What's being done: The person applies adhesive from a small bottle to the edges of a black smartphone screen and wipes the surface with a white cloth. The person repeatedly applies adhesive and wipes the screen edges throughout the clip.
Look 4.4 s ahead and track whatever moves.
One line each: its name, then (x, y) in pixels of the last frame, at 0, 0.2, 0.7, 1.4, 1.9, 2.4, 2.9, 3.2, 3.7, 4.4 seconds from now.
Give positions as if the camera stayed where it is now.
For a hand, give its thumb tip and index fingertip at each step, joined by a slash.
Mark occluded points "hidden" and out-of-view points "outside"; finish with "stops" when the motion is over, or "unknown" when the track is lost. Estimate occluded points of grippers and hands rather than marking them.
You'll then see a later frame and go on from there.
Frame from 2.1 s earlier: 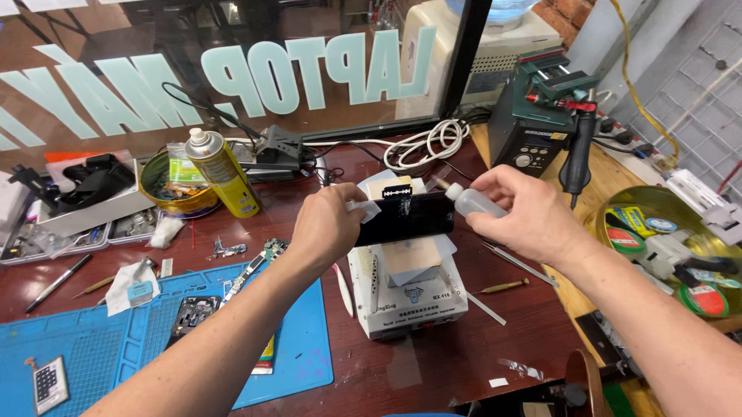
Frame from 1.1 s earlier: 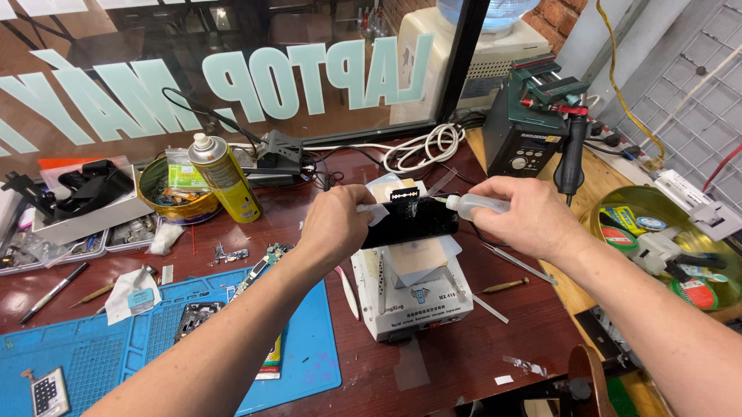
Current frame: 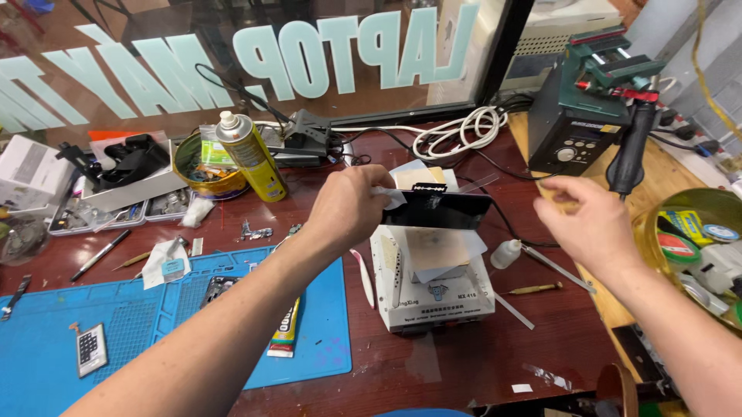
black smartphone screen: (435, 210) (438, 198) (434, 188) (439, 190) (439, 188) (436, 194) (443, 191) (439, 211) stops
double-edge razor blade: (429, 188) (441, 175) (460, 182) (470, 179) (471, 178) (465, 179) hidden hidden hidden hidden
small white cloth: (391, 198) (400, 174) (424, 143) (451, 142) (451, 140) (444, 147) (434, 147) (416, 178) (397, 187) (386, 187)
left hand: (387, 198)/(390, 190) (390, 170)/(408, 161) (417, 148)/(425, 140) (449, 149)/(452, 133) (446, 147)/(447, 137) (445, 154)/(447, 140) (437, 149)/(439, 148) (416, 180)/(420, 176) (394, 191)/(398, 183) (382, 184)/(382, 181)
right hand: (537, 209)/(544, 185) (481, 189)/(476, 166) (470, 198)/(471, 185) (473, 199)/(479, 197) (475, 197)/(484, 194) (464, 196)/(470, 173) (467, 172)/(475, 165) (450, 191)/(456, 187) (447, 198)/(455, 192) (448, 197)/(457, 194)

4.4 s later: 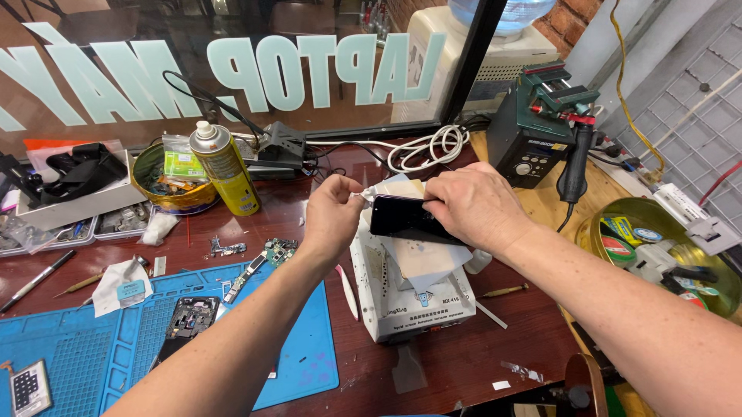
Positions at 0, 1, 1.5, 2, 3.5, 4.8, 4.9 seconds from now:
small clear squeeze bottle: (478, 262) (478, 262) (478, 262) (478, 262) (518, 230) (439, 211) (437, 211)
left hand: (362, 195)/(361, 192) (377, 207)/(378, 201) (377, 211)/(378, 202) (379, 212)/(382, 203) (371, 208)/(371, 203) stops
right hand: (430, 207)/(438, 204) (426, 207)/(430, 204) (401, 205)/(406, 197) (403, 204)/(406, 194) (503, 227)/(510, 217) (433, 221)/(438, 198) (432, 219)/(436, 197)

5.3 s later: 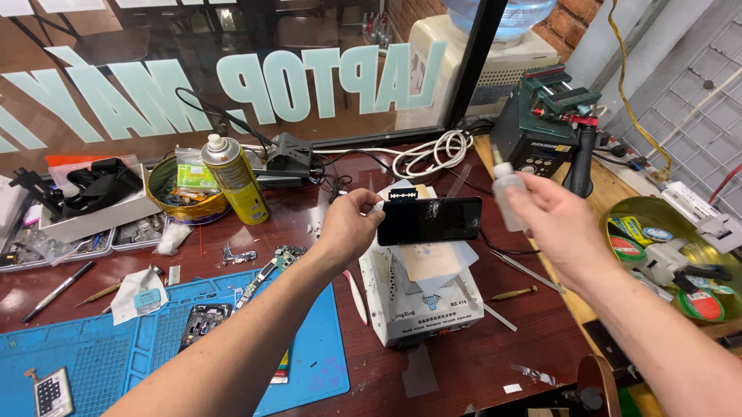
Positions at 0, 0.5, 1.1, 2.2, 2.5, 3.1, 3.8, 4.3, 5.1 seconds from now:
small clear squeeze bottle: (510, 199) (495, 248) (481, 254) stops
double-edge razor blade: (403, 195) (401, 195) (402, 200) (400, 205) hidden hidden hidden hidden (393, 207)
left hand: (381, 213)/(379, 204) (379, 216)/(375, 201) (381, 219)/(377, 205) (380, 218)/(383, 211) (379, 219)/(381, 210) (379, 224)/(379, 210) (354, 209)/(354, 207) (377, 221)/(377, 212) (381, 222)/(381, 211)
right hand: (514, 192)/(507, 178) (489, 254)/(497, 234) (550, 173)/(560, 156) (409, 207)/(410, 203) (406, 214)/(409, 209) (407, 210)/(410, 206) (407, 207)/(411, 207) (406, 208)/(411, 207) (399, 214)/(406, 206)

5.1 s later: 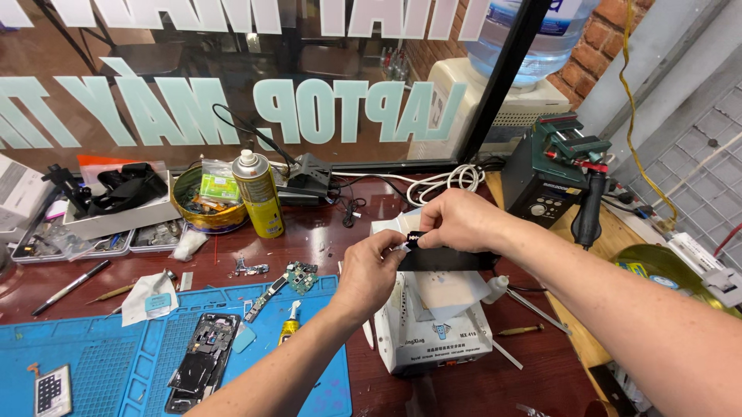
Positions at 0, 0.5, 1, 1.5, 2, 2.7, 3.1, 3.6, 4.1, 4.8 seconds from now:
black smartphone screen: (445, 258) (440, 257) (445, 258) (443, 256) (441, 247) (424, 281) (435, 256) (440, 265) stops
double-edge razor blade: (416, 239) (420, 238) (424, 237) (424, 234) (452, 184) (471, 246) (454, 264) (459, 260) (494, 274) (500, 262)
small white cloth: (402, 248) (398, 248) (400, 248) (399, 248) (398, 244) (385, 323) (421, 317) (486, 334) (394, 240) (387, 257)
left hand: (403, 252)/(403, 241) (402, 254)/(399, 241) (403, 255)/(401, 243) (401, 254)/(399, 242) (401, 247)/(397, 245) (386, 305)/(384, 303) (415, 296)/(408, 296) (471, 318)/(473, 322) (398, 223)/(398, 223) (390, 247)/(388, 249)
right hand: (422, 245)/(429, 238) (434, 245)/(438, 238) (432, 241)/(435, 235) (430, 239)/(434, 232) (454, 186)/(454, 182) (476, 252)/(474, 249) (458, 271)/(456, 269) (465, 262)/(466, 256) (498, 276)/(495, 278) (504, 267)/(502, 267)

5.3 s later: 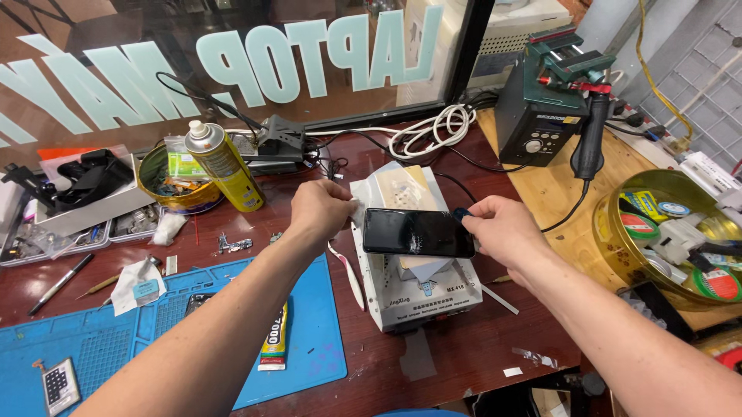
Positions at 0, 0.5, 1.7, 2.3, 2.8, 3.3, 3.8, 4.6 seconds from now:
black smartphone screen: (417, 233) (420, 235) (411, 221) (412, 220) (413, 224) (415, 224) (414, 222) (418, 212)
double-edge razor blade: (463, 215) (461, 214) (407, 206) (407, 205) (407, 204) (408, 203) (410, 199) (404, 187)
small white cloth: (357, 211) (366, 213) (372, 210) (372, 207) (372, 212) (369, 212) (370, 212) (361, 204)
left hand: (356, 201)/(351, 203) (369, 215)/(363, 209) (371, 216)/(372, 207) (371, 216)/(371, 207) (372, 218)/(372, 210) (370, 218)/(372, 209) (370, 219)/(372, 209) (366, 212)/(367, 203)
right hand: (465, 220)/(466, 220) (464, 218)/(464, 220) (422, 215)/(419, 204) (421, 216)/(419, 205) (419, 213)/(419, 205) (414, 204)/(417, 196) (418, 202)/(422, 192) (493, 244)/(503, 217)

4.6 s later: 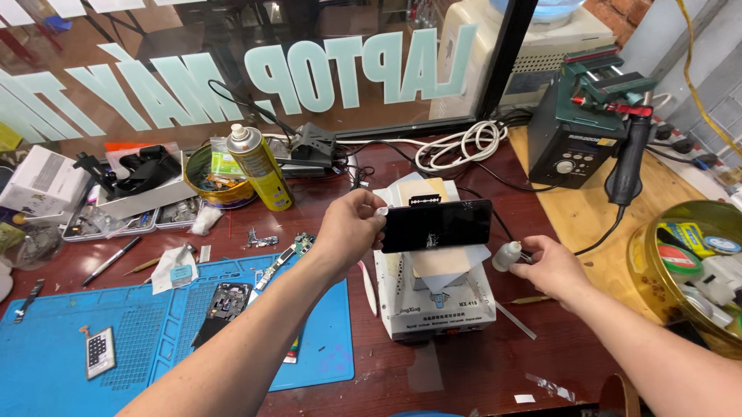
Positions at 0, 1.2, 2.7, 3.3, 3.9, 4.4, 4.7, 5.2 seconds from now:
small clear squeeze bottle: (506, 256) (480, 223) (517, 256) (503, 257) (487, 269) stops
double-edge razor blade: (425, 200) (430, 202) (427, 201) (429, 204) (424, 212) (427, 211) stops
right hand: (514, 269)/(529, 242) (467, 237)/(466, 205) (510, 264)/(526, 247) (513, 272)/(522, 224) (436, 199)/(442, 160) (438, 216)/(440, 195) (437, 221)/(439, 209) (438, 219)/(440, 212)

